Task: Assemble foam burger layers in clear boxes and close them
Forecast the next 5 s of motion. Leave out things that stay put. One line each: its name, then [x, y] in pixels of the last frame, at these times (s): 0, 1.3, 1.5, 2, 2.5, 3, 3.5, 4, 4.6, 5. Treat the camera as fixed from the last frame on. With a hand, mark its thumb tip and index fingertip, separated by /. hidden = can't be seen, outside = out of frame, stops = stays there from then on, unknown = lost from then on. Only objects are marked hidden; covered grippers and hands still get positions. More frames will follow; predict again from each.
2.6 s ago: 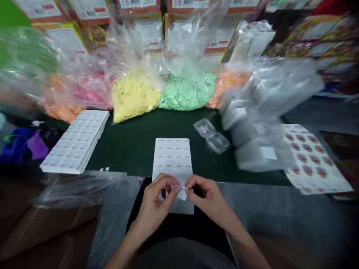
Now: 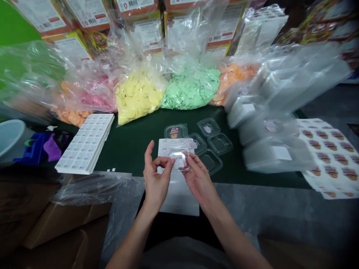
partly used white label sheet: [178, 179] [178, 179] [178, 179] [178, 179] [176, 175] [169, 183] [170, 186] [170, 187] [181, 197] [181, 196]
clear clamshell box with burger sticker: [177, 147] [219, 138] [276, 140] stops
clear clamshell box with burger sticker: [204, 153] [204, 153] [204, 153] [204, 153] [201, 147] stops
small white label: [177, 161] [229, 155] [247, 154] [281, 152] stops
small white label: hidden hidden hidden hidden hidden [183, 179] hidden hidden [194, 188] [193, 189]
left hand: [174, 159]/[152, 142] [193, 165]/[191, 147] [193, 166]/[192, 158] [169, 168]/[171, 162] [174, 174]/[176, 162] [164, 186]/[168, 176] [183, 187]/[185, 190] [183, 186]/[185, 189] [185, 190]/[191, 186] [188, 185]/[189, 176]
right hand: [188, 156]/[187, 154] [242, 169]/[254, 150] [295, 151]/[301, 131] [258, 180]/[252, 177] [203, 162]/[201, 155] [186, 195]/[181, 193] [187, 195]/[191, 205] [186, 195]/[186, 203] [207, 191]/[205, 198] [196, 183]/[198, 190]

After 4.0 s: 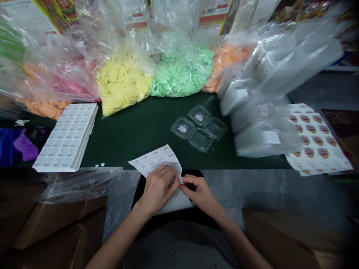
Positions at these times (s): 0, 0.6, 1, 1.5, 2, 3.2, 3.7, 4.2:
partly used white label sheet: [164, 178] [175, 187] stops
clear clamshell box with burger sticker: [192, 134] [192, 134] [192, 134] [192, 132] [174, 146] [175, 145] [275, 124] [275, 124]
small white label: hidden [188, 177] [187, 178] [162, 157] [169, 163] [175, 158] [279, 137] [279, 137]
left hand: [177, 177]/[179, 179] [179, 180]/[185, 176] [182, 175]/[183, 167] [157, 158]/[158, 158] [161, 162]/[160, 157] [171, 163]/[146, 143] [173, 161]/[170, 149] [171, 160]/[170, 153]
right hand: [180, 185]/[181, 192] [201, 179]/[199, 186] [190, 173]/[192, 179] [200, 145]/[193, 140] [184, 160]/[183, 149] [177, 163]/[182, 151] [305, 139]/[335, 111] [270, 139]/[278, 122]

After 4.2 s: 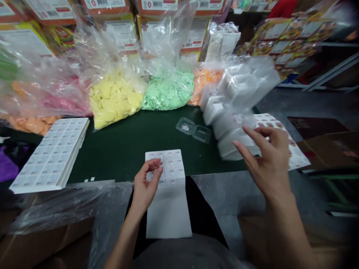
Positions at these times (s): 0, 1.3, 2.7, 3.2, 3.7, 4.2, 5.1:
partly used white label sheet: [167, 192] [169, 181] stops
clear clamshell box with burger sticker: [194, 130] [194, 130] [186, 125] [167, 154] [166, 155] [171, 153] [249, 134]
small white label: hidden [163, 176] [156, 168] [163, 172] [164, 174] [171, 174] hidden
left hand: [162, 167]/[161, 161] [161, 179]/[162, 177] [149, 167]/[148, 165] [160, 170]/[144, 152] [159, 170]/[145, 153] [169, 169]/[160, 156] [136, 191]/[130, 182]
right hand: [238, 142]/[241, 128] [171, 185]/[168, 185] [194, 136]/[192, 136] [176, 159]/[172, 156] [170, 166]/[167, 160] [177, 172]/[175, 155] [248, 145]/[252, 125]

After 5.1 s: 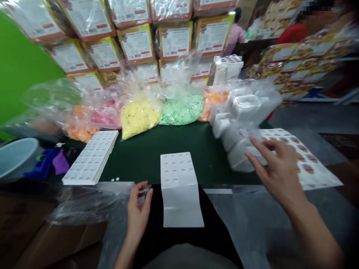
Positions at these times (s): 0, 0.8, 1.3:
partly used white label sheet: [181, 188] [142, 170] [136, 169]
left hand: [151, 189]/[146, 182] [122, 167]/[120, 158] [137, 160]/[134, 151]
right hand: [247, 153]/[249, 135] [149, 170]/[143, 165] [161, 174]/[155, 169]

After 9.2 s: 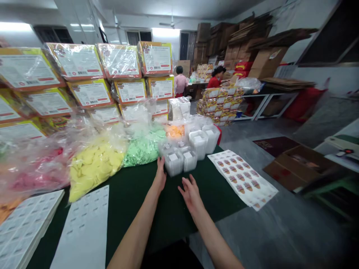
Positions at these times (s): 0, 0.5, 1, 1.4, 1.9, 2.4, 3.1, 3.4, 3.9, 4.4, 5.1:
partly used white label sheet: [84, 232] [84, 232] [84, 232] [84, 232] [84, 232] [84, 232] [87, 246] [92, 245] [90, 245] outside outside
right hand: [184, 176]/[189, 171] [181, 181]/[184, 174] [183, 185]/[184, 177] [196, 202]/[195, 196] [197, 148]/[194, 156] [201, 157]/[198, 160] [102, 235]/[105, 221] [98, 253]/[96, 239] [78, 248]/[81, 236] [30, 220]/[30, 219] [10, 233]/[17, 226]

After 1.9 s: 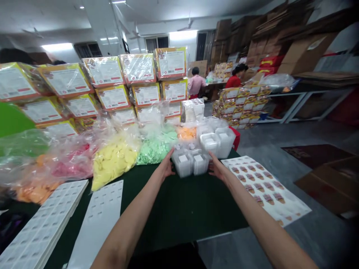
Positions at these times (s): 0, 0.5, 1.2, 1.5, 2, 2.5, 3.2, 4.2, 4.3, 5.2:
partly used white label sheet: [99, 224] [99, 224] [103, 233] [106, 233] [104, 232] [59, 259] outside [39, 251] [37, 257] [39, 253]
left hand: [173, 149]/[174, 155] [175, 153]/[177, 156] [83, 232]/[74, 226] [96, 224]/[89, 222] [100, 227]/[92, 219] [42, 242]/[46, 237] outside/[10, 248] [26, 234]/[25, 235] [21, 240]/[18, 243] [50, 225]/[51, 213]
right hand: [209, 153]/[205, 160] [212, 162]/[209, 166] [115, 225]/[118, 213] [110, 241]/[110, 228] [96, 232]/[99, 223] [64, 201]/[63, 200] [50, 210]/[55, 206] [58, 207]/[52, 209] [62, 208]/[56, 209] [57, 206]/[52, 207]

